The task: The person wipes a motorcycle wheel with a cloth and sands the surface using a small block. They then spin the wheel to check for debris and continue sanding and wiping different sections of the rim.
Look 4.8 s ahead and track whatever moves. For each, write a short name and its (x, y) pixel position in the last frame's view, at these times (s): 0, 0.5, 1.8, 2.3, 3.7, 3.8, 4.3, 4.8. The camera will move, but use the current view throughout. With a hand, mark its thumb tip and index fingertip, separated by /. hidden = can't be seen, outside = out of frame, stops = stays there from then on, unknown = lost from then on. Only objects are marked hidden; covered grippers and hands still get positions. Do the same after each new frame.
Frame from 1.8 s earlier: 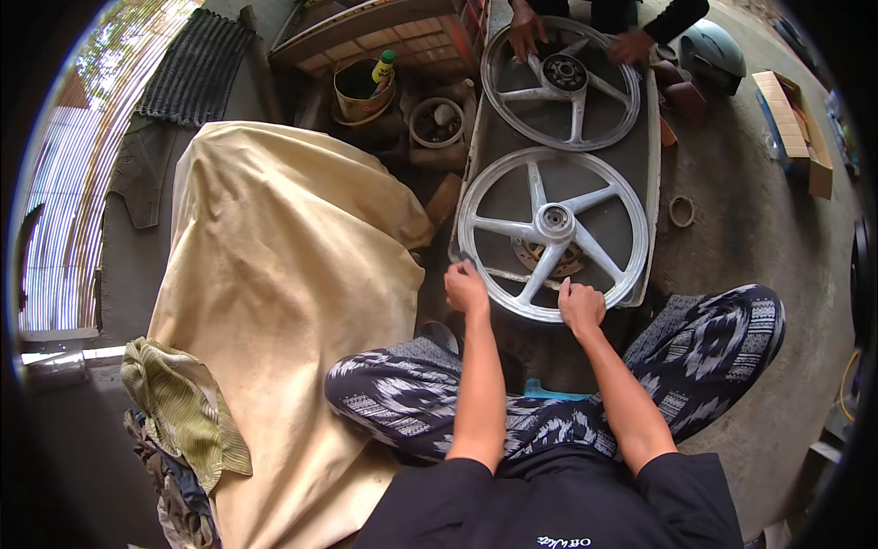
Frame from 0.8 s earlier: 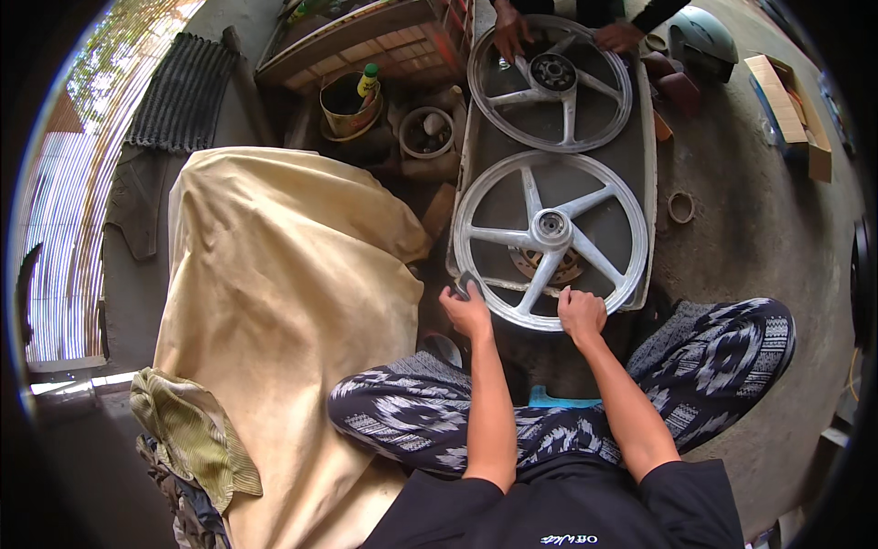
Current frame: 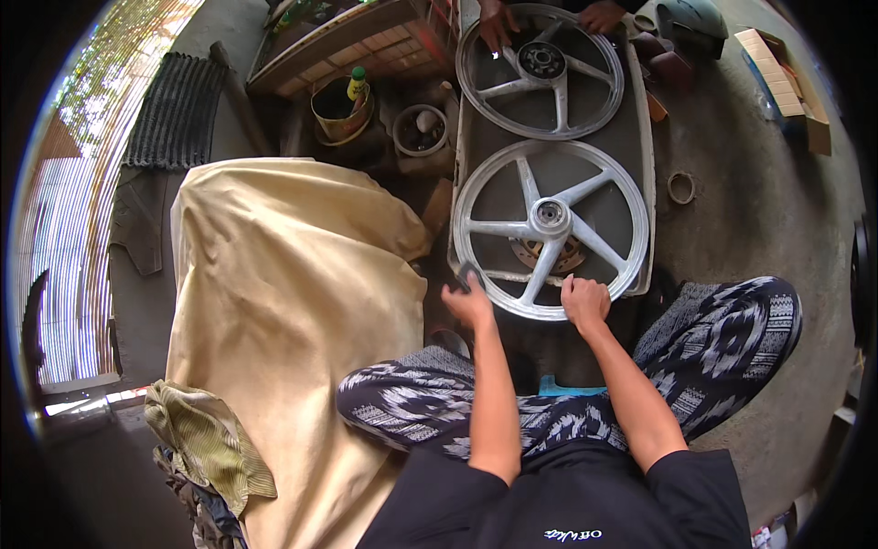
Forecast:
small dark sanding block: (466, 276) (477, 285) (497, 303) (491, 297) (471, 291) (463, 287) (486, 297) (481, 289)
left hand: (467, 270)/(440, 287) (483, 281)/(456, 297) (495, 295)/(485, 311) (489, 298)/(498, 306) (478, 285)/(459, 292) (476, 284)/(457, 291) (495, 293)/(477, 302) (486, 285)/(477, 294)
right hand: (567, 274)/(572, 291) (572, 275)/(577, 291) (570, 274)/(575, 290) (568, 274)/(574, 290) (570, 273)/(575, 287) (568, 274)/(574, 287) (573, 256)/(591, 242) (586, 260)/(602, 263)

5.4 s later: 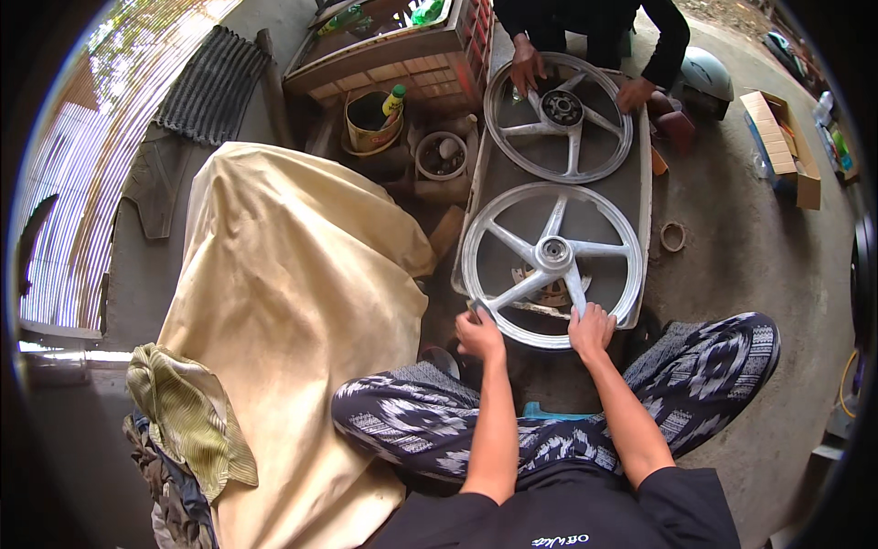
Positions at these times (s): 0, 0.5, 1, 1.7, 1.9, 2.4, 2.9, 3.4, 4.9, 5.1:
small dark sanding block: (476, 310) (478, 310) (474, 305) (471, 298) (459, 279) (466, 285) (454, 270) (461, 272) (453, 272) (461, 286)
left hand: (481, 307)/(472, 315) (479, 306)/(472, 310) (475, 301)/(467, 304) (476, 294)/(459, 295) (467, 280)/(446, 274) (471, 290)/(453, 275) (466, 276)/(450, 261) (466, 281)/(453, 266) (463, 278)/(444, 265) (471, 289)/(451, 274)

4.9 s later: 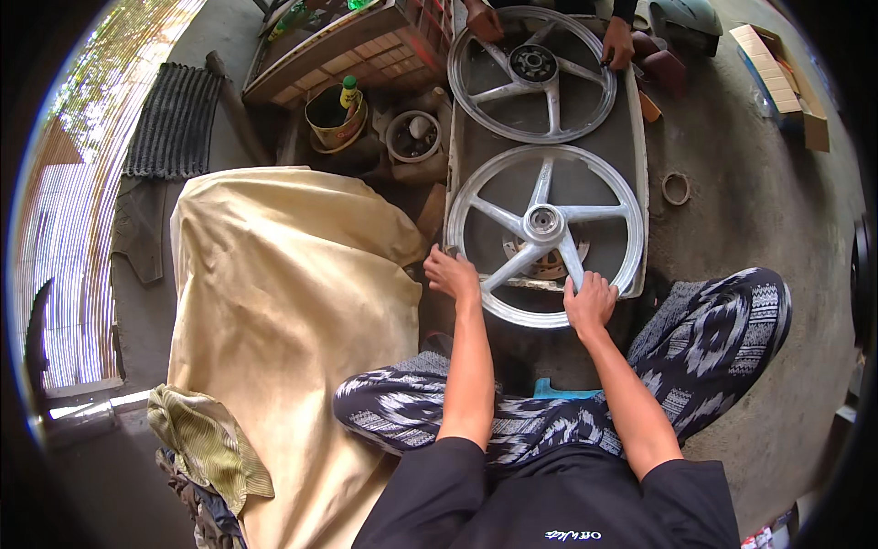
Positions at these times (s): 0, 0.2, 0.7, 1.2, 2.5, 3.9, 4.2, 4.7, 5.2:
small dark sanding block: (450, 253) (460, 267) (467, 270) (461, 248) (463, 204) (461, 282) (466, 285) (497, 309) (495, 302)
left hand: (462, 257)/(440, 247) (471, 269)/(447, 256) (474, 272)/(447, 260) (464, 248)/(430, 239) (466, 209)/(446, 194) (467, 280)/(457, 284) (471, 281)/(461, 285) (503, 306)/(495, 312) (509, 303)/(488, 309)

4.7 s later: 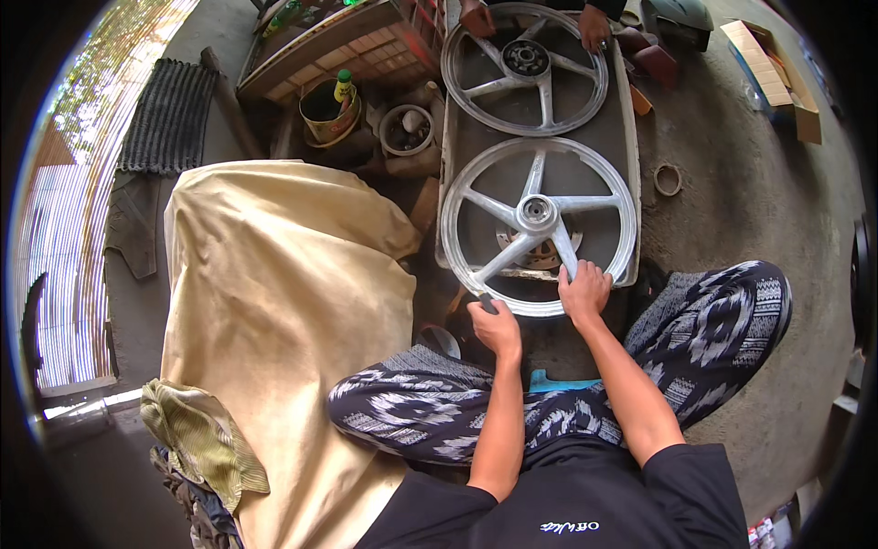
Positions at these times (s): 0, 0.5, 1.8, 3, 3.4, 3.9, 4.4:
small dark sanding block: (487, 302) (484, 295) (494, 303) (504, 306) (500, 307) (481, 276) (501, 301)
left hand: (493, 298)/(485, 304) (498, 296)/(478, 302) (497, 300)/(477, 309) (514, 304)/(490, 312) (516, 305)/(492, 313) (485, 285)/(482, 275) (494, 302)/(499, 294)

